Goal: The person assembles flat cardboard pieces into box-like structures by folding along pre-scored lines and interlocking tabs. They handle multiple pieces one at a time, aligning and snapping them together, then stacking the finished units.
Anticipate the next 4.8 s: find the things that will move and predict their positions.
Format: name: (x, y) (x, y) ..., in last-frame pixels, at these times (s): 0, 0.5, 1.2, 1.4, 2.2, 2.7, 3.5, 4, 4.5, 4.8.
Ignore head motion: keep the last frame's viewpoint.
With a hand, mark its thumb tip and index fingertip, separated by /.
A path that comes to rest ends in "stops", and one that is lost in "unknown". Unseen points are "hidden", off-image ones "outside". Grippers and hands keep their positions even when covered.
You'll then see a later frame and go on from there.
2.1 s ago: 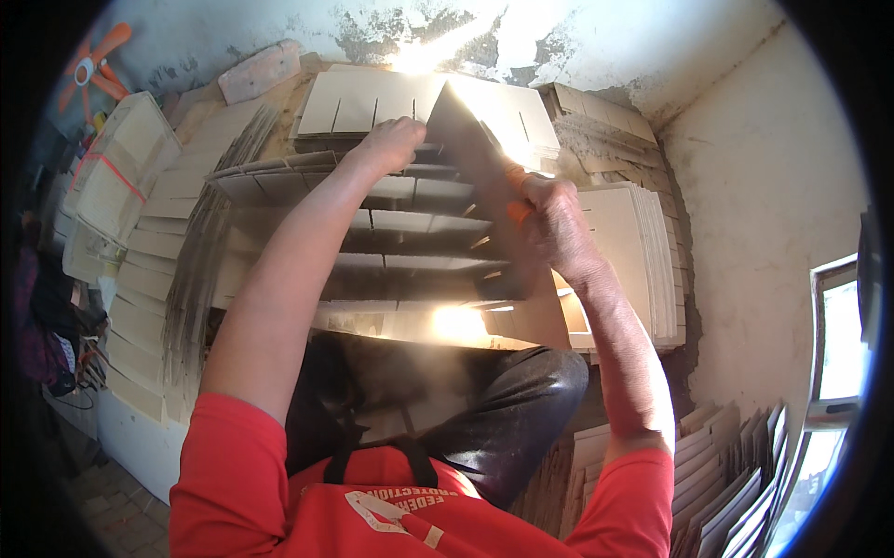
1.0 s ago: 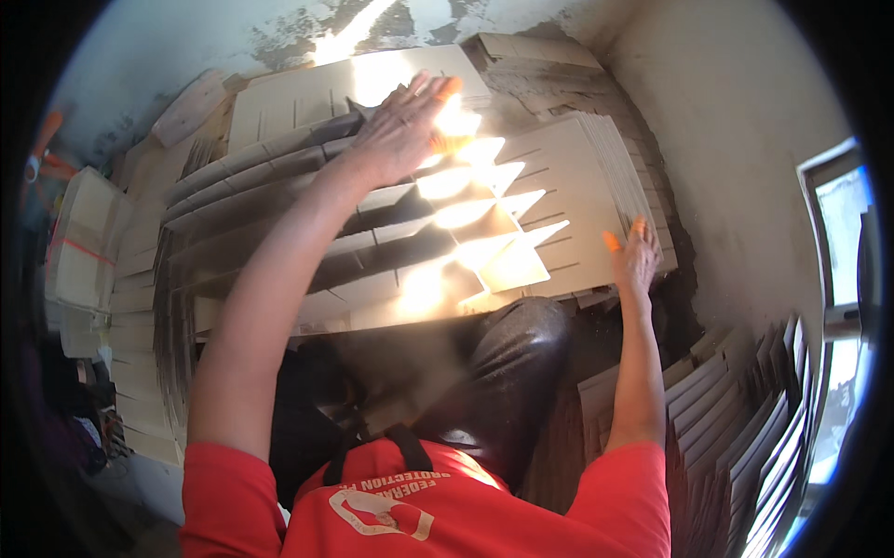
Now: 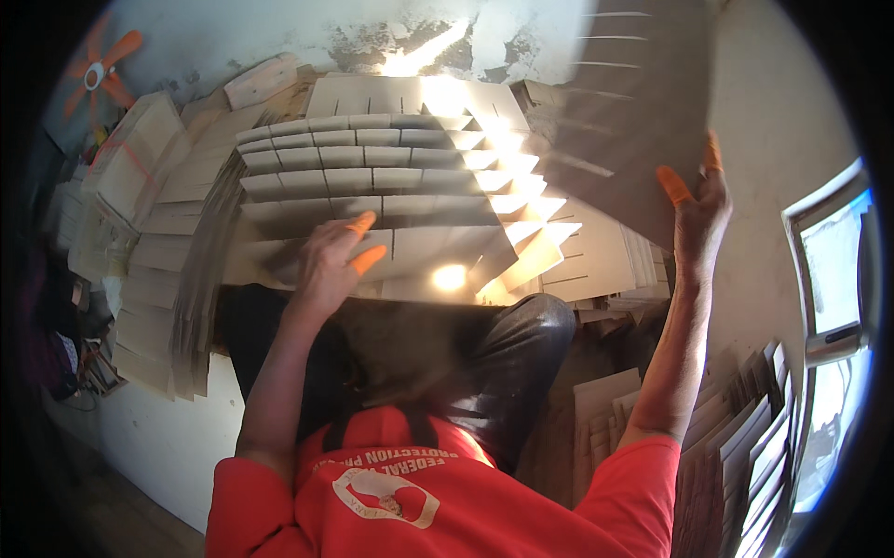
cardboard divider grid: (398, 202) (383, 196) (378, 190) (374, 187) (374, 188) (376, 186) (395, 201) (411, 200) (344, 184) (344, 184)
short slotted cardboard sheet: (636, 112) (481, 132) (432, 155) (424, 152) (418, 169) (420, 166) (445, 193) (426, 182) stops
left hand: (376, 248)/(369, 216) (418, 243)/(422, 228) (416, 243)/(426, 234) (415, 241)/(420, 241) (425, 236)/(425, 235) (424, 236)/(423, 235) (450, 244)/(457, 240) (459, 227)/(472, 207) (525, 296)/(525, 144) (522, 509)/(574, 252)
right hand: (663, 170)/(697, 130) (551, 159)/(551, 93) (482, 189)/(468, 122) (475, 186)/(460, 123) (484, 212)/(461, 160) (486, 211)/(455, 165) (468, 321)/(484, 290) (435, 292)/(436, 285) (579, 279)/(577, 271) (618, 272)/(637, 262)

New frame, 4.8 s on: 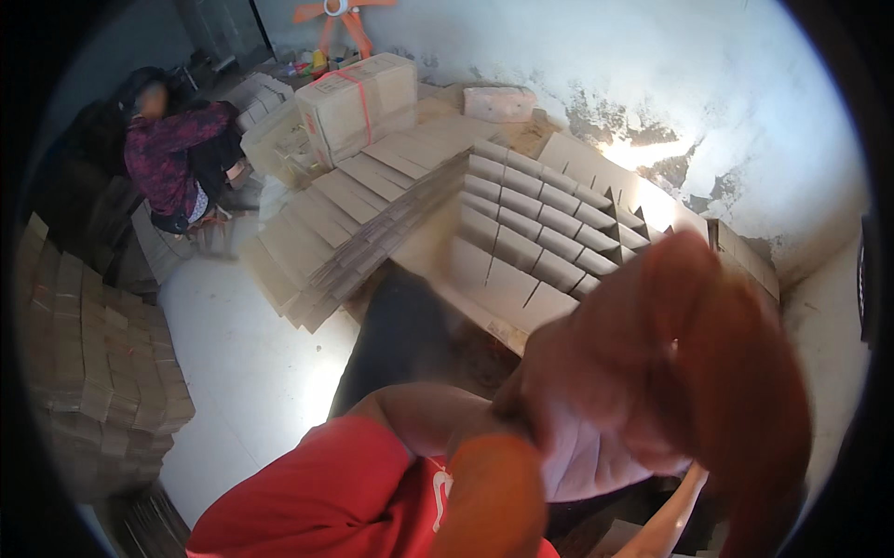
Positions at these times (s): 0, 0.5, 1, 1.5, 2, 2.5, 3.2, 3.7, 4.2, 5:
cardboard divider grid: (552, 237) (552, 237) (552, 237) (552, 237) (552, 237) (549, 247) (547, 243) (541, 238) (546, 238) (589, 277)
short slotted cardboard sheet: (713, 384) (713, 384) (723, 367) (778, 364) (694, 233) (632, 224) (611, 222) (590, 217) (578, 228) (648, 282)
left hand: (637, 550)/(756, 393) (642, 544)/(734, 436) outside/(664, 456) outside/(612, 500) (555, 307)/(566, 275) (554, 299)/(558, 293) (558, 292)/(563, 290) (549, 296)/(562, 296) (552, 292)/(565, 291) (546, 299)/(554, 278)
right hand: (709, 439)/(728, 437) (705, 415)/(729, 414) (728, 420)/(744, 420) (789, 418)/(798, 417) (775, 321)/(795, 272) (704, 274)/(714, 230) (675, 259)/(678, 216) (668, 275)/(676, 232) (621, 280)/(628, 231) (664, 309)/(678, 289)

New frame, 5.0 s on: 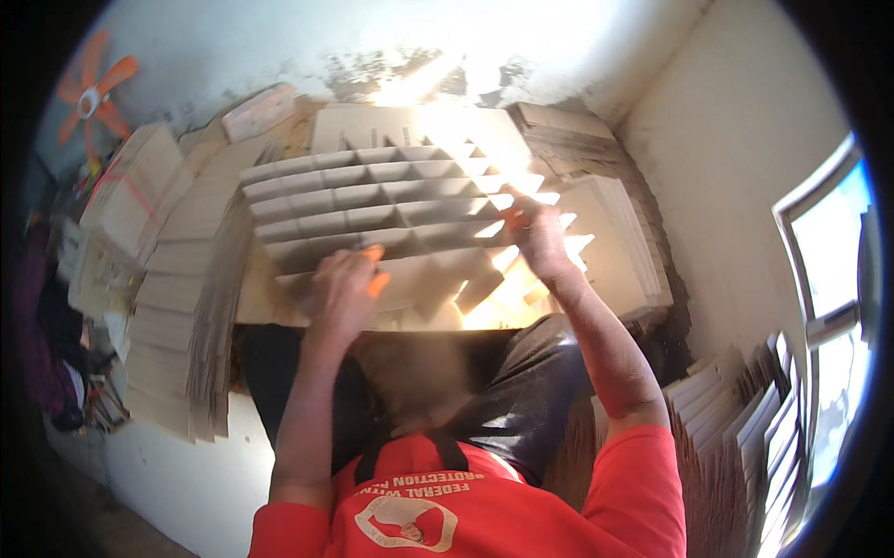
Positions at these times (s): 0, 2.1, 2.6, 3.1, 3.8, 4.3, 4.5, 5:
cardboard divider grid: (412, 230) (358, 240) (354, 237) (354, 232) (375, 221) (392, 225) (396, 229) (420, 231)
short slotted cardboard sheet: (601, 244) (388, 172) (360, 177) (368, 188) (351, 197) (340, 208) (363, 232) (372, 241)
left hand: (385, 275)/(380, 252) (356, 274)/(355, 263) (357, 272)/(356, 263) (357, 272)/(357, 261) (360, 265)/(360, 257) (365, 274)/(366, 267) (366, 275)/(367, 266) (319, 292)/(301, 248)
right hand: (503, 214)/(507, 188) (465, 181)/(442, 117) (438, 210)/(410, 132) (435, 219)/(414, 142) (404, 222)/(371, 166) (390, 251)/(369, 186) (399, 279)/(381, 229) (621, 259)/(642, 236)

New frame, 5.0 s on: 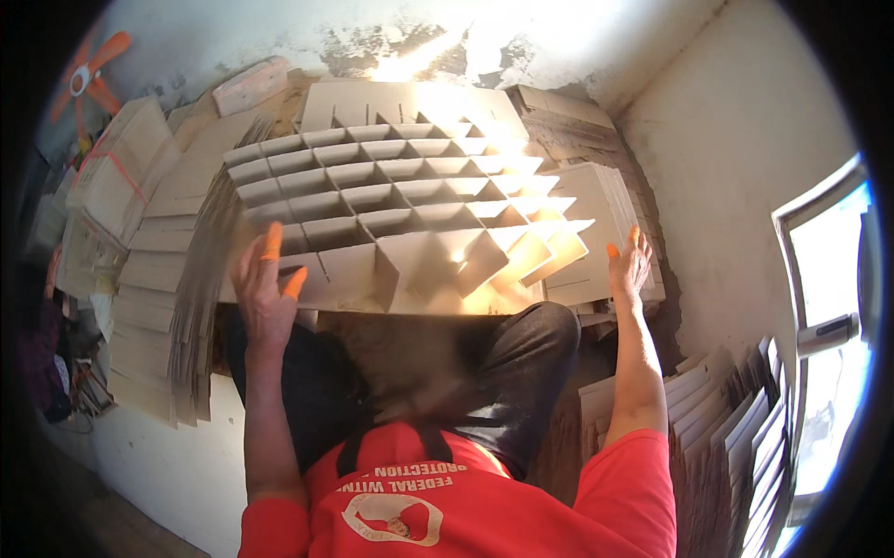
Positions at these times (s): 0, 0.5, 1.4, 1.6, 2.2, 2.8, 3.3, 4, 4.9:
cardboard divider grid: (405, 209) (405, 209) (342, 214) (318, 214) (318, 219) (331, 209) (381, 199) stops
short slotted cardboard sheet: (587, 230) (595, 239) (258, 175) (249, 177) (237, 183) (256, 191) (244, 195) (260, 187) (278, 198)
left hand: (299, 272)/(281, 226) (295, 268)/(274, 228) (308, 263)/(302, 249) stops
right hand: (613, 248)/(636, 226) (615, 273)/(636, 259) (464, 160)/(449, 76) (406, 160)/(394, 86) (364, 161)/(338, 102) (358, 181)/(330, 129) (321, 242)/(319, 220) (326, 217)/(323, 212) (336, 204)/(305, 145)

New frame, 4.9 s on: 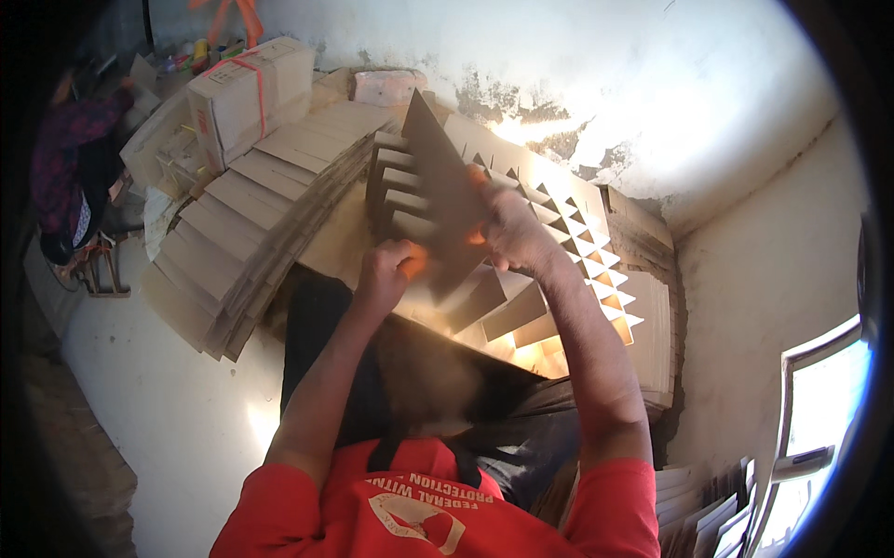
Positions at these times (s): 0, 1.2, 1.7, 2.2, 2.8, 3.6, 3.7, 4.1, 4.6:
cardboard divider grid: (489, 244) (487, 247) (480, 259) (492, 262) (499, 233) (272, 218) (280, 211) (302, 194) (291, 203)
short slotted cardboard sheet: (444, 202) (434, 230) hidden hidden hidden hidden hidden hidden hidden
short slotted cardboard sheet: (645, 335) (645, 335) (645, 335) (645, 335) (645, 335) (645, 335) (645, 335) (655, 249) (646, 248)
left hand: (416, 262)/(419, 253) (421, 270)/(425, 234) (455, 237)/(482, 182) (479, 223)/(499, 190) (473, 215)/(500, 203) (239, 240)/(245, 212) (240, 241)/(250, 211) (293, 246)/(305, 216) (326, 290)/(327, 275)
right hand: (480, 231)/(469, 171) (515, 230)/(525, 221) (558, 267)/(572, 245) (555, 301)/(570, 272) (596, 312)/(608, 282) (620, 340)/(636, 337) (633, 335)/(641, 337) (634, 316)/(635, 317) (642, 309)/(660, 301)

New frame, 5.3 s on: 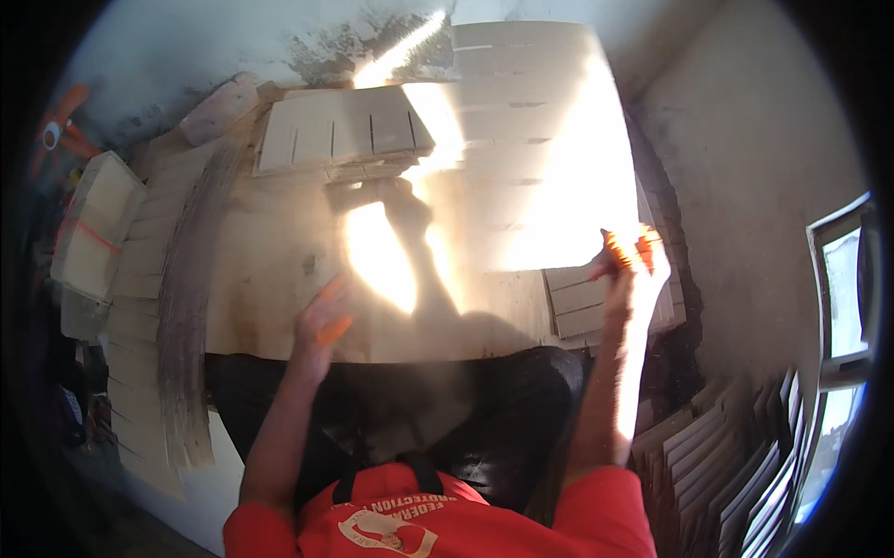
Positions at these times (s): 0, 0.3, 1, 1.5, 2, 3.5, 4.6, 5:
short slotted cardboard sheet: (538, 146) (340, 195) (570, 118) (557, 142) (550, 150) (566, 139) (595, 158) (614, 159)
long slotted cardboard sheet: (363, 126) (363, 126) (396, 127) (391, 133) (389, 136) (327, 156) (325, 185) (329, 226)
left hand: (328, 312)/(336, 282) (295, 253)/(306, 240) (439, 157)/(436, 133) (415, 155)/(417, 154) (410, 146)/(416, 144) (377, 173)/(392, 155) (376, 206)/(392, 188) (408, 245)/(418, 234)
right hand: (613, 231)/(621, 228) (441, 261)/(448, 253) (609, 222)/(613, 232) (607, 237)/(613, 241) (597, 238)/(603, 245) (589, 215)/(592, 226) (583, 219)/(585, 224) (575, 214)/(582, 225)

